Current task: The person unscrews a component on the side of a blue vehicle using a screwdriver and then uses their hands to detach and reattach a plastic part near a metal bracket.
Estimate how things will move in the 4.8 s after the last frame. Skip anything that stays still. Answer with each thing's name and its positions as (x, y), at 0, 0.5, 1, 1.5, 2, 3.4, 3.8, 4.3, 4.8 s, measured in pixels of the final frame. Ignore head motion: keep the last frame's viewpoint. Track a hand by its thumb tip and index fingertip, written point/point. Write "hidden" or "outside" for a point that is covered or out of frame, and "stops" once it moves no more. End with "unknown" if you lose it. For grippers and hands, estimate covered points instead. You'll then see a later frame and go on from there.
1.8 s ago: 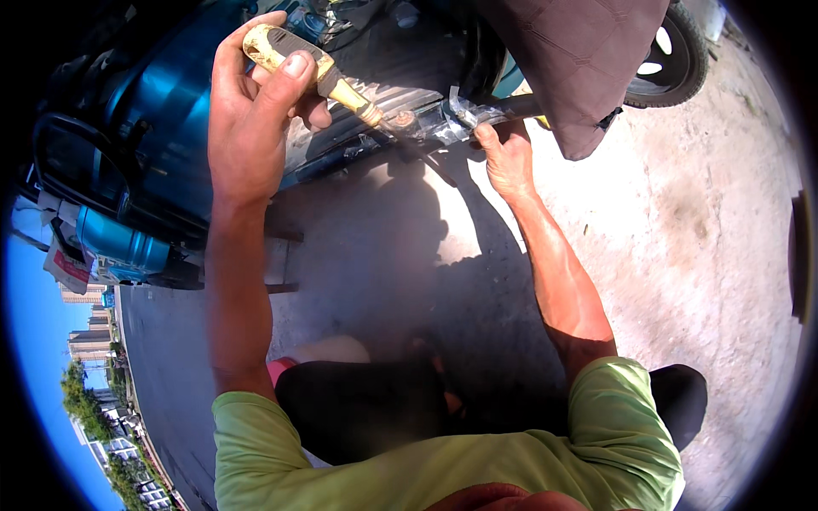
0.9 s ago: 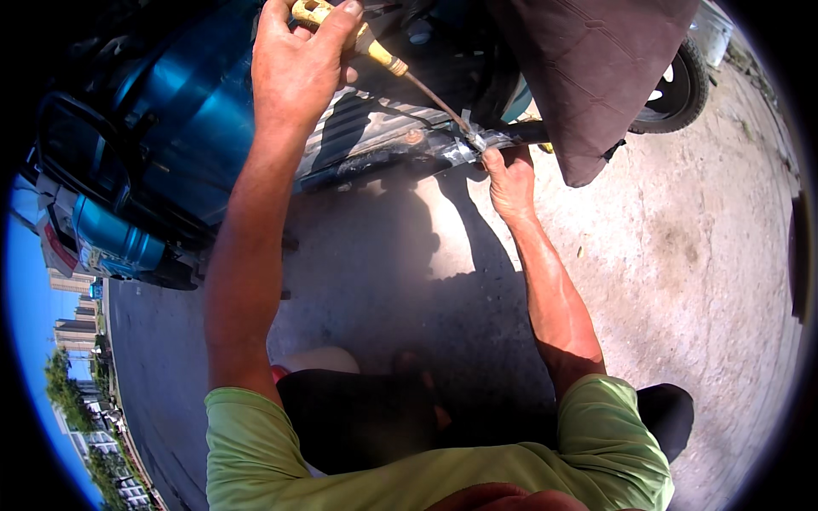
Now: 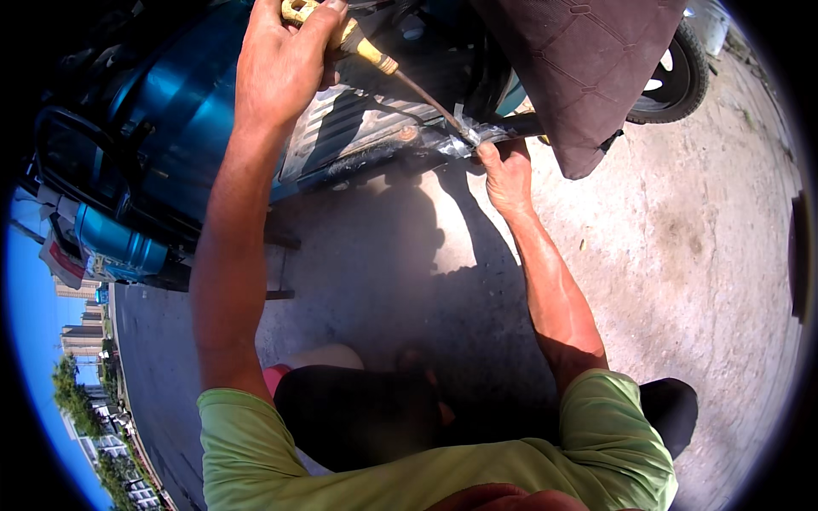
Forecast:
yellow and black screwdriver: (372, 54) (378, 58) (371, 59) (379, 54) (372, 62) (372, 70) (372, 69) stops
left hand: (337, 5)/(313, 4) (335, 6)/outside (343, 9)/(308, 3) outside (343, 16)/(314, 1) (343, 34)/(313, 11) (338, 34)/(311, 7) (339, 27)/outside (348, 16)/(317, 7)

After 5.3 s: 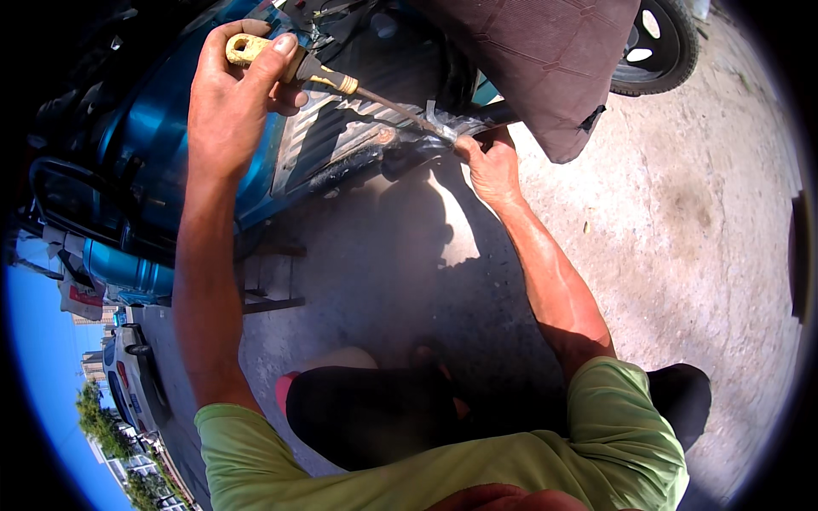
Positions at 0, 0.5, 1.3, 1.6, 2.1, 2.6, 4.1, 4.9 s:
left hand: (291, 38)/(268, 32) (291, 36)/(271, 34) (296, 41)/(277, 39) (289, 35)/(278, 29) (289, 37)/(277, 41) (292, 40)/(282, 31) (286, 30)/(284, 38) (266, 46)/(278, 48)

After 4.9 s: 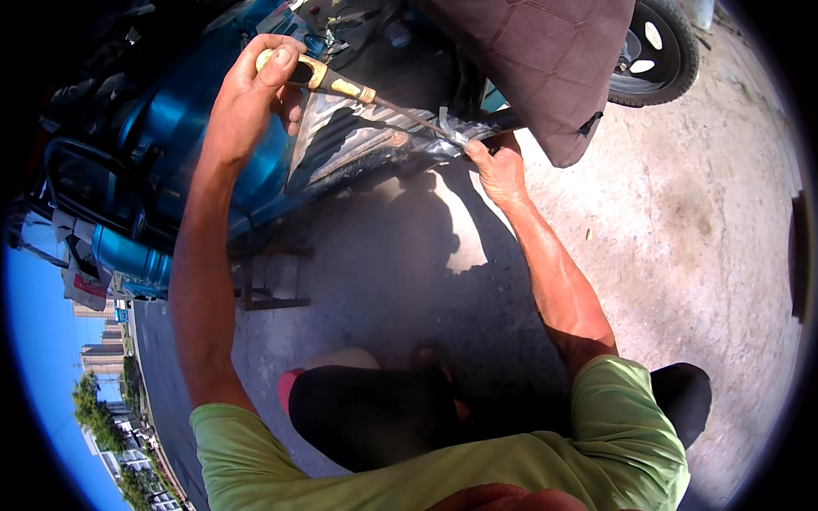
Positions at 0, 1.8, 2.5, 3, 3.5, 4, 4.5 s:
left hand: (294, 48)/(303, 51) (292, 47)/(302, 35) (295, 67)/(304, 55) (298, 56)/(307, 42) (300, 61)/(310, 49) (316, 62)/(322, 70) (320, 53)/(337, 42)
right hand: (465, 141)/(471, 134) (462, 143)/(466, 149) (459, 149)/(469, 148) (461, 147)/(481, 147) (466, 144)/(479, 149) (422, 136)/(435, 93) (257, 56)/(269, 41)

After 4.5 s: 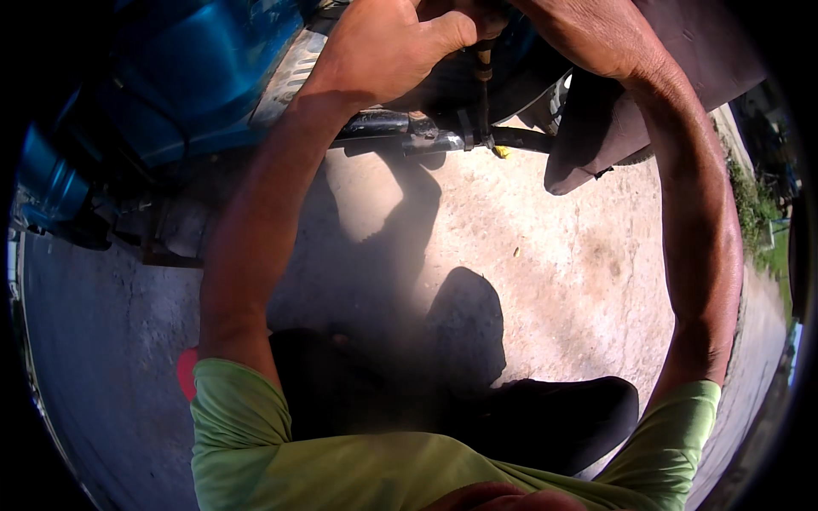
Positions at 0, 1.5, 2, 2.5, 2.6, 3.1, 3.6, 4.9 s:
yellow and black screwdriver: (482, 61) (401, 81) (396, 85) (389, 86) (389, 90) (378, 108) (378, 124) (374, 122)
left hand: (498, 4)/(495, 3) (361, 52)/(370, 44) (350, 56)/(364, 49) (348, 57)/(362, 53) (350, 64)/(362, 57) (335, 102)/(344, 82) (341, 126)/(337, 102) (328, 122)/(351, 99)
right hand: outside (464, 133)/(463, 124) (484, 137)/(474, 135) (467, 115)/(464, 117) (468, 119)/(461, 126) (470, 108)/(471, 114) (469, 119)/(468, 126) (488, 143)/(468, 160)

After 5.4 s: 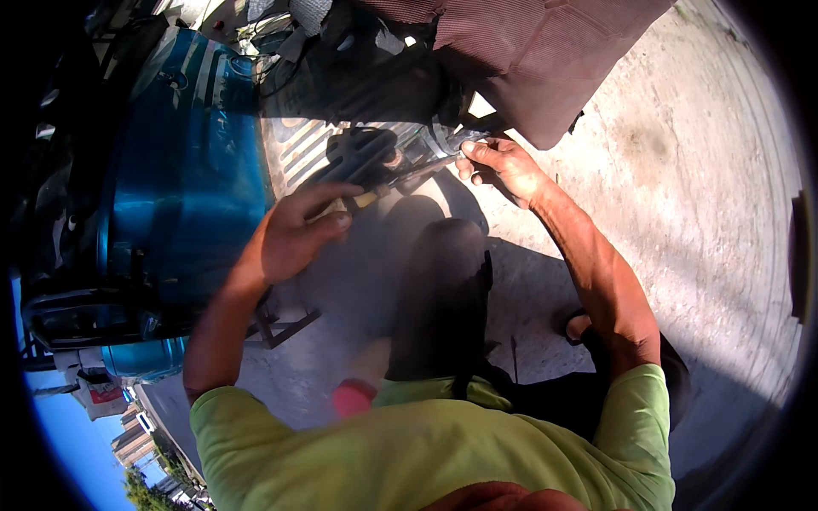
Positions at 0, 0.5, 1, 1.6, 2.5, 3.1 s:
left hand: (342, 217)/(355, 189) (343, 230)/(353, 204) (358, 222)/(361, 197) (347, 230)/(358, 204) (343, 225)/(355, 197) (335, 227)/(343, 200)

